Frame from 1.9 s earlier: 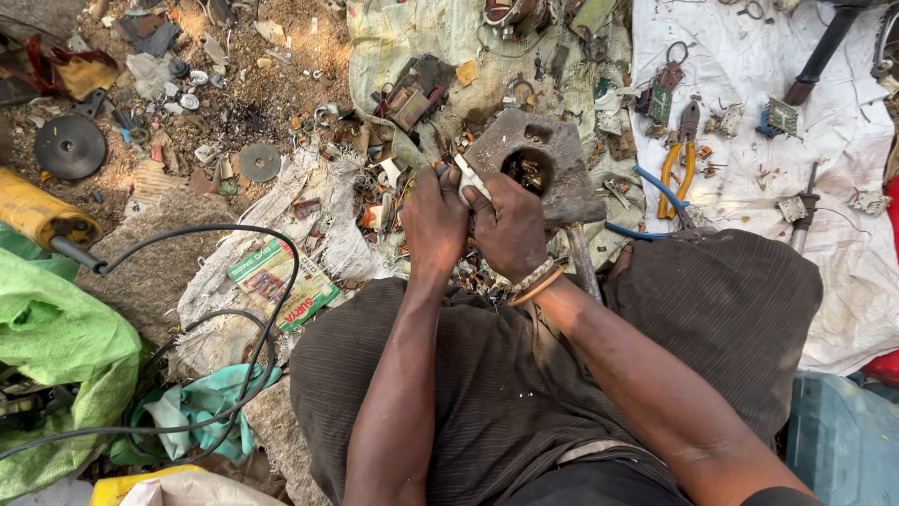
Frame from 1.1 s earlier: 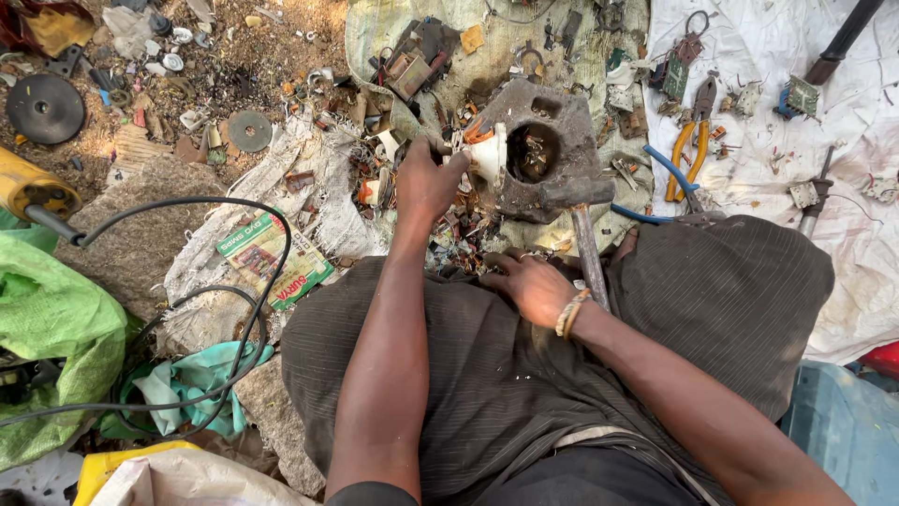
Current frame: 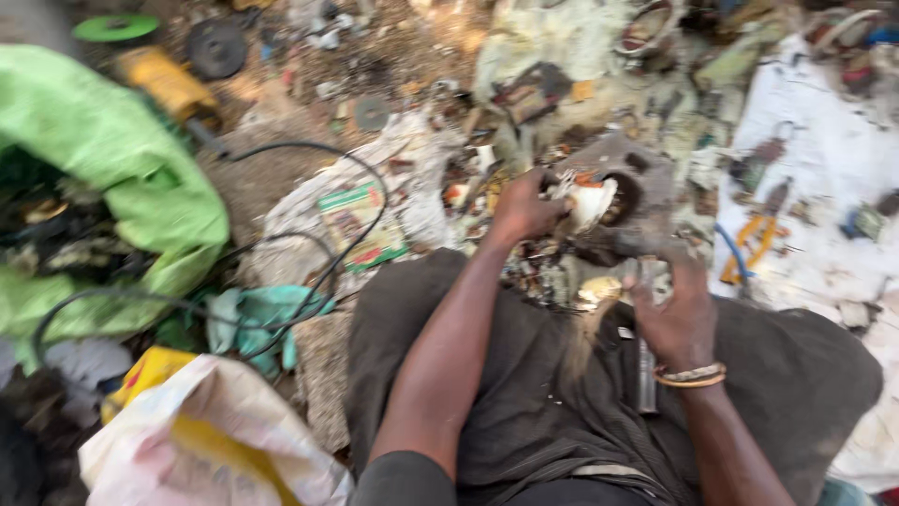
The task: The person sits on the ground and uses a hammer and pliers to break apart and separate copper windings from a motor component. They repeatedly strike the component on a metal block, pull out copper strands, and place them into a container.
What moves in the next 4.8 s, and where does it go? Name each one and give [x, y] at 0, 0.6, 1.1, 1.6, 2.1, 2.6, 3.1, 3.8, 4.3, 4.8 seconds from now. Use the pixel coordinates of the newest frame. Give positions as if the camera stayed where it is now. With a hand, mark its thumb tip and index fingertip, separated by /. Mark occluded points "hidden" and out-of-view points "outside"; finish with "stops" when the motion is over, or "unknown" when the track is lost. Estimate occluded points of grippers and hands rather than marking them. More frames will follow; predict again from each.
metal-handled hammer: [646, 316] [677, 289] [672, 295] [689, 284] [665, 280] [624, 262] [623, 266] [628, 364] [635, 357] [635, 357]
white plastic motor component: [587, 200] [595, 195] [614, 193] [593, 204] [589, 220] [575, 213] [574, 224] [575, 223] [578, 208] [546, 157]
left hand: [576, 204]/[560, 183] [588, 237]/[566, 183] [600, 231]/[582, 180] [589, 217]/[568, 175] [572, 234]/[566, 187] [565, 234]/[554, 161] [571, 247]/[568, 160] [569, 244]/[581, 201] [585, 217]/[566, 209] [559, 162]/[555, 165]
right hand: [624, 275]/[658, 249] [661, 303]/[672, 273] [653, 306]/[679, 270] [667, 301]/[700, 260] [644, 284]/[670, 246] [606, 275]/[630, 241] [605, 277]/[625, 240] [585, 331]/[618, 298] [557, 286]/[586, 257] [582, 283]/[591, 269]

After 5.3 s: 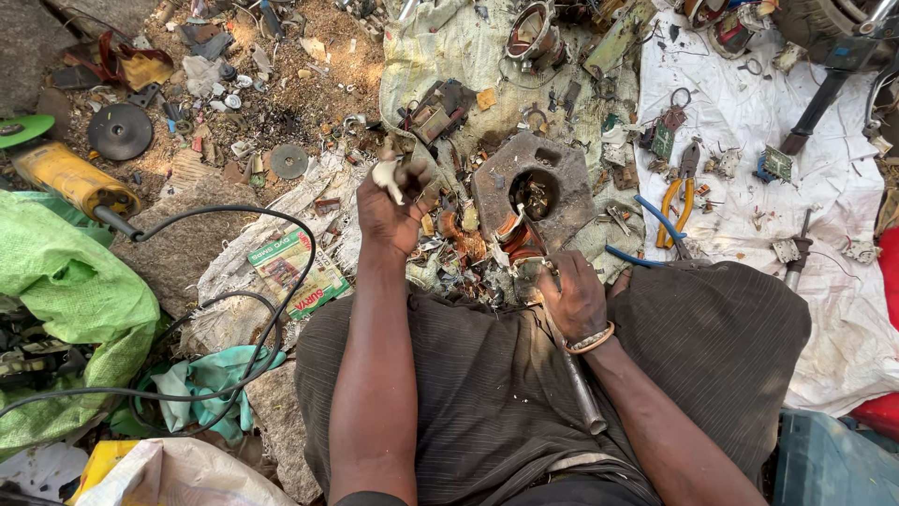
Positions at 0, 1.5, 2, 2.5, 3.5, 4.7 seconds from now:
small copper coil: [517, 239] [526, 195] stops
left hand: [397, 158]/[404, 174] [517, 245]/[515, 231] [483, 222]/[459, 210] [549, 255]/[536, 198] [414, 143]/[390, 135] [412, 241]/[412, 241]
right hand: [543, 268]/[552, 255] [614, 238]/[622, 229] [611, 246]/[612, 230] [554, 250]/[562, 221] outside [610, 276]/[608, 262]

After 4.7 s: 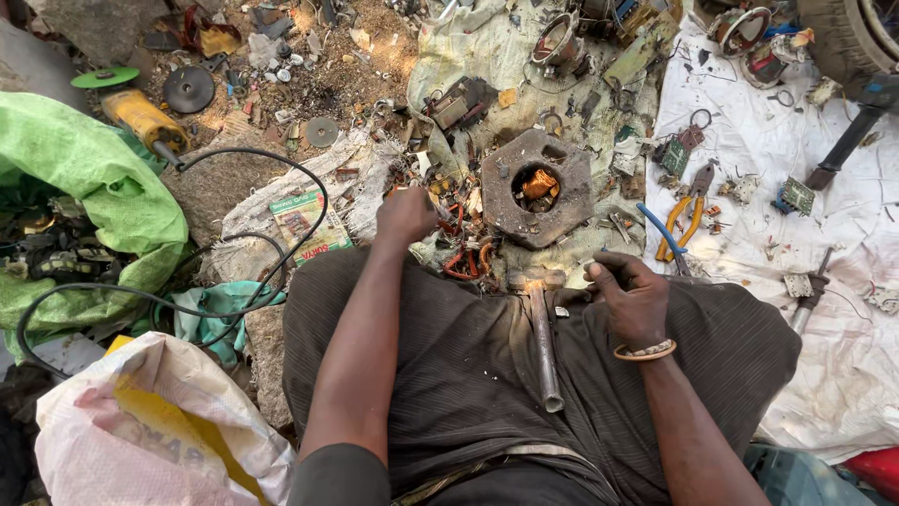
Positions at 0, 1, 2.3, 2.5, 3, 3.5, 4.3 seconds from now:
bunch of reddish copper windings: [464, 263] [464, 263] hidden hidden [528, 276] [525, 261] [544, 246]
left hand: [427, 218]/[427, 218] [446, 206]/[456, 166] [452, 265]/[446, 265] [451, 258]/[446, 258] [475, 234]/[472, 229] [415, 222]/[417, 218] [462, 218]/[472, 209]
right hand: [596, 265]/[598, 254] outside [567, 261]/[571, 247] [564, 265]/[566, 250] [528, 258]/[508, 250] [530, 271]/[527, 238] [557, 251]/[548, 229]

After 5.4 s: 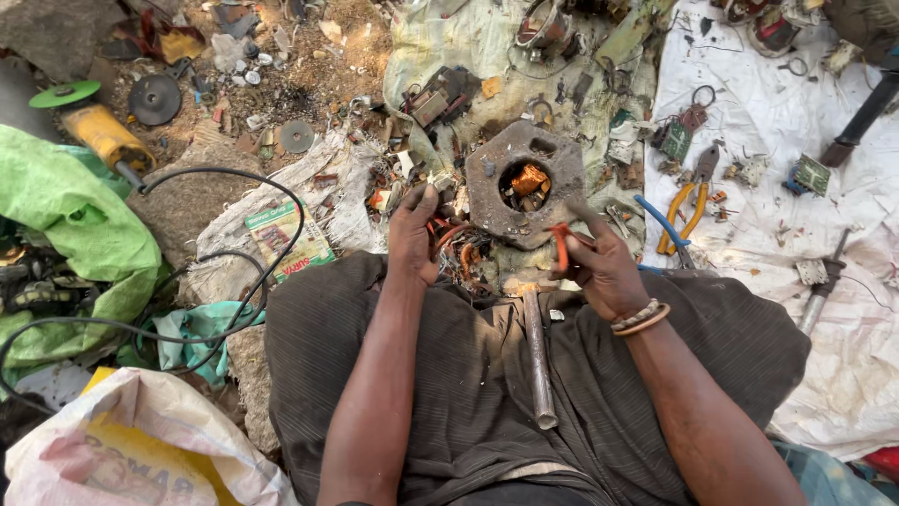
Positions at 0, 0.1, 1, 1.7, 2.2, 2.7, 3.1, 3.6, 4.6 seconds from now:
bunch of reddish copper windings: [560, 246] [554, 228] [542, 263] [563, 257] [571, 252] [570, 254] [615, 287] [596, 237] hidden
left hand: [429, 185]/[438, 185] [431, 188]/[442, 189] [463, 216]/[479, 198] [509, 260]/[514, 235] [525, 261]/[520, 245] [522, 247]/[525, 218] [470, 199]/[471, 181] [442, 183]/[458, 175] [501, 190]/[501, 163]
right hand: [575, 238]/[569, 211] [561, 240]/[557, 211] [558, 261]/[534, 242] [579, 271]/[565, 260] [586, 248]/[567, 243] [617, 227]/[592, 261] [671, 248]/[629, 275] [644, 224]/[608, 230] [572, 229]/[574, 216]

